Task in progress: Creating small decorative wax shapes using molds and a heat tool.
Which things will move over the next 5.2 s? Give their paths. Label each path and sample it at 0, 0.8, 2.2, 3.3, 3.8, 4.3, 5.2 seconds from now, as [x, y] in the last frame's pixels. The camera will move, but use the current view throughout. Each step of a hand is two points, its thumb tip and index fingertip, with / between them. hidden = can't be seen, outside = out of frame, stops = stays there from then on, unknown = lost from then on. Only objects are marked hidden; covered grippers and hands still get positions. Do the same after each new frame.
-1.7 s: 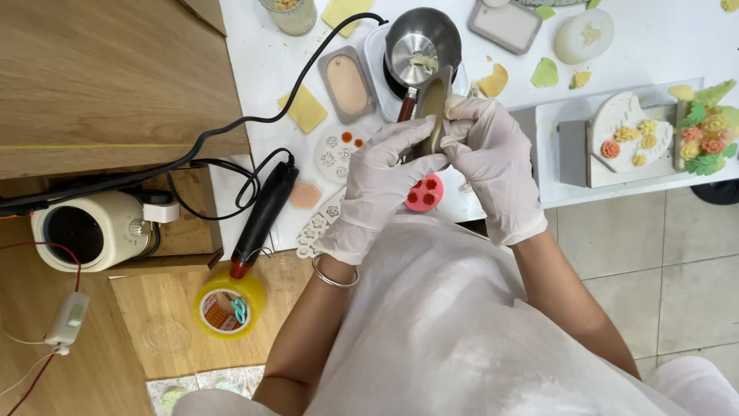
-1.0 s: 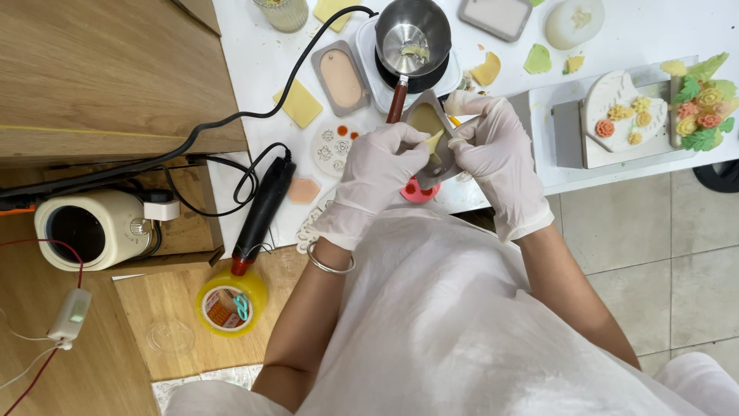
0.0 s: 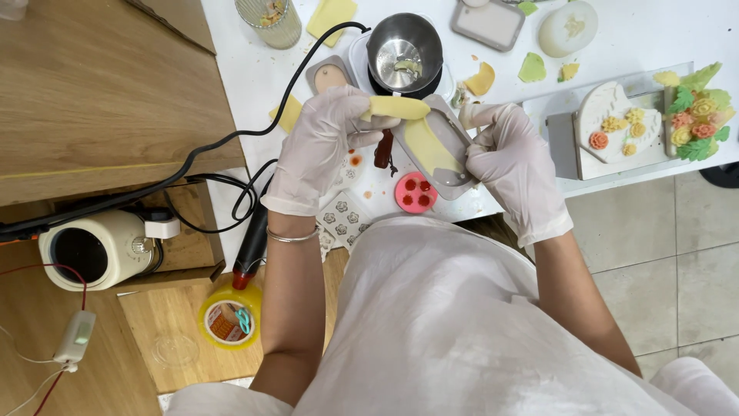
grey silicone oval-cavity mold: [436, 147] [463, 90] [439, 93] [395, 79] [363, 89] [365, 85] [397, 68]
long yellow wax strip: [398, 109] [399, 44] [399, 44] [399, 44] [399, 44] [399, 44] hidden
small yellow wax fragment: [420, 129] [465, 66] [446, 73] [466, 68] [432, 40] [403, 37] hidden
thin yellow wax sheet remnant: [430, 151] [453, 99] [436, 106] [388, 85] [360, 96] [361, 93] [403, 76]
left hand: [361, 97]/[371, 110] [464, 138]/[449, 102] [451, 134]/[436, 83] [366, 85]/[382, 74] [334, 84]/[347, 70] [326, 77]/[349, 74] [385, 72]/[385, 49]
right hand: [475, 151]/[473, 125] [494, 111]/[503, 88] [448, 75]/[445, 75] [476, 62]/[477, 64] [438, 37]/[434, 35] [408, 28]/[416, 44] [383, 80]/[393, 58]

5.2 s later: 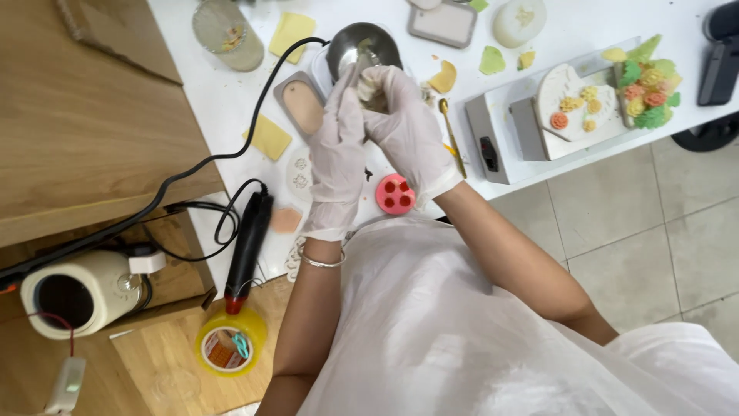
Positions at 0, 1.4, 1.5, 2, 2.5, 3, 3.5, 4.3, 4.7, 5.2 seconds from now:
grey silicone oval-cavity mold: [364, 92] [348, 95] [347, 97] [285, 125] [333, 234] [427, 166] [423, 144] [414, 129] stops
black handheld fan: [719, 60] [719, 60] [719, 60] [719, 60] [719, 60] [719, 60] [719, 60] [701, 18] [733, 8] outside
thin yellow wax sheet remnant: [372, 97] [365, 130] [374, 132] [365, 54] [359, 57] stops
left hand: [352, 98]/[350, 74] [310, 77]/[339, 75] [302, 78]/[327, 74] [230, 104]/[261, 93] [339, 217]/[323, 197] [423, 167]/[414, 133] [435, 161]/[406, 117] [443, 218]/[428, 210] [448, 211]/[436, 204] [428, 203]/[415, 193]
right hand: [350, 107]/[358, 84] [360, 137]/[362, 127] [369, 136]/[370, 128] [377, 64]/[378, 60] [487, 191]/[484, 174] [480, 233]/[479, 212] [620, 188]/[608, 191] [659, 62]/[724, 25] [695, 47]/[737, 19] outside

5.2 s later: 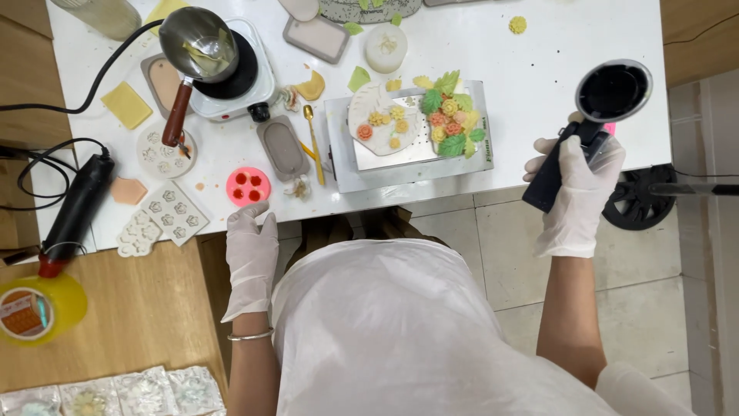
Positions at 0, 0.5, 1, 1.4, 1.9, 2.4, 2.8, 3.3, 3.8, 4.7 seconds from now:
black handheld fan: [591, 121] [325, 203] [274, 192] [260, 174] [245, 181] [251, 184] [257, 182] stops
left hand: [273, 216]/[265, 205] [227, 221]/[225, 209] [227, 189]/[251, 187] [217, 161]/[253, 163] [223, 176]/[241, 169] [206, 192]/[228, 193] [207, 177]/[215, 173] [221, 181]/[219, 169] [228, 182]/[231, 174] [225, 182]/[229, 173]
right hand: [574, 136]/[581, 126] [323, 223]/[331, 209] [284, 222]/[298, 199] [287, 206]/[283, 171] [275, 210]/[267, 173] [283, 211]/[273, 178] [286, 214]/[280, 178] [290, 215]/[289, 186] [282, 218]/[280, 187] [287, 218]/[282, 183]

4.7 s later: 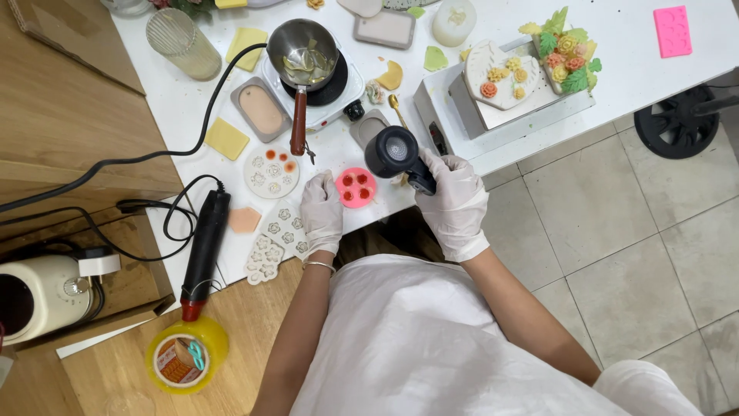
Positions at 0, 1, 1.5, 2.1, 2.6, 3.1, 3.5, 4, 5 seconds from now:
black handheld fan: [398, 157] [396, 161] [397, 162] [404, 161] [403, 159] [371, 174] [359, 158] [360, 163] [394, 203]
right hand: [422, 188]/[419, 151] [424, 191]/[419, 152] [428, 192]/[420, 153] [429, 188]/[425, 155] [430, 184]/[427, 153] [411, 191]/[388, 156] [397, 171]/[374, 139] [401, 175]/[377, 144] [414, 220]/[415, 192]

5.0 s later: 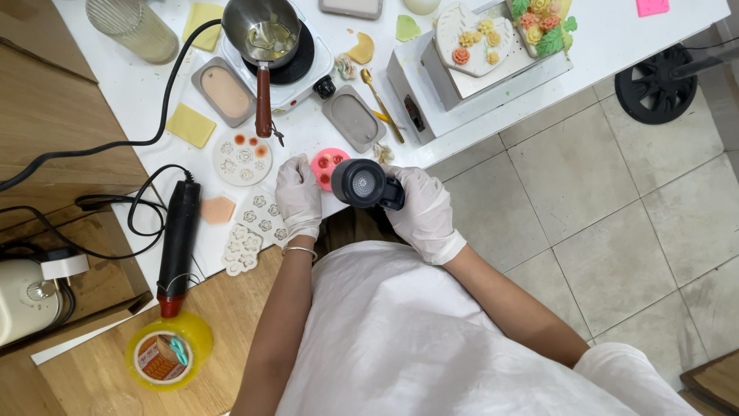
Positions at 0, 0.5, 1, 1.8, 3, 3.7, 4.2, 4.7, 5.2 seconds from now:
black handheld fan: [366, 185] [373, 185] [380, 180] [386, 179] [376, 178] [355, 188] [364, 176] [353, 188] [348, 195]
right hand: [388, 201]/[387, 172] [392, 200]/[396, 173] [397, 197]/[401, 169] [402, 197]/[405, 169] [394, 196]/[392, 166] [374, 203]/[376, 166] [384, 194]/[382, 158] [378, 199]/[375, 164] [374, 206]/[369, 170]

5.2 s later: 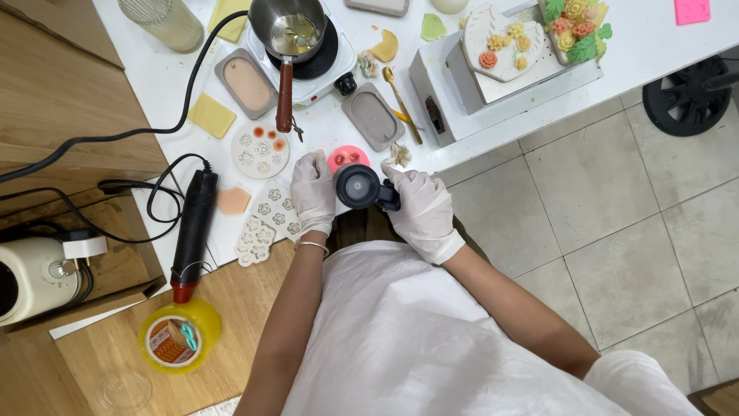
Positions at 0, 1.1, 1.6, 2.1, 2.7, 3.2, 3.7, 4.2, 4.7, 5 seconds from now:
black handheld fan: [364, 188] [379, 175] [369, 182] [379, 168] [378, 157] [326, 153] [308, 165] [344, 155] [399, 139] [435, 143]
left hand: [322, 157]/[321, 155] [322, 156]/[320, 154] [322, 157]/[320, 155] [323, 157]/[319, 156] [324, 156]/[321, 156] [326, 165]/[319, 165] [317, 165]/[308, 155] [319, 160]/[272, 142] [303, 176]/[302, 166] [339, 171]/[354, 160]
right hand: [389, 202]/[388, 165] [401, 195]/[402, 157] [396, 197]/[394, 157] [399, 192]/[400, 152] [396, 182]/[397, 145] [358, 175]/[343, 131] [339, 180]/[334, 130] [373, 181]/[374, 125] [423, 180]/[428, 118] [466, 169]/[460, 104]

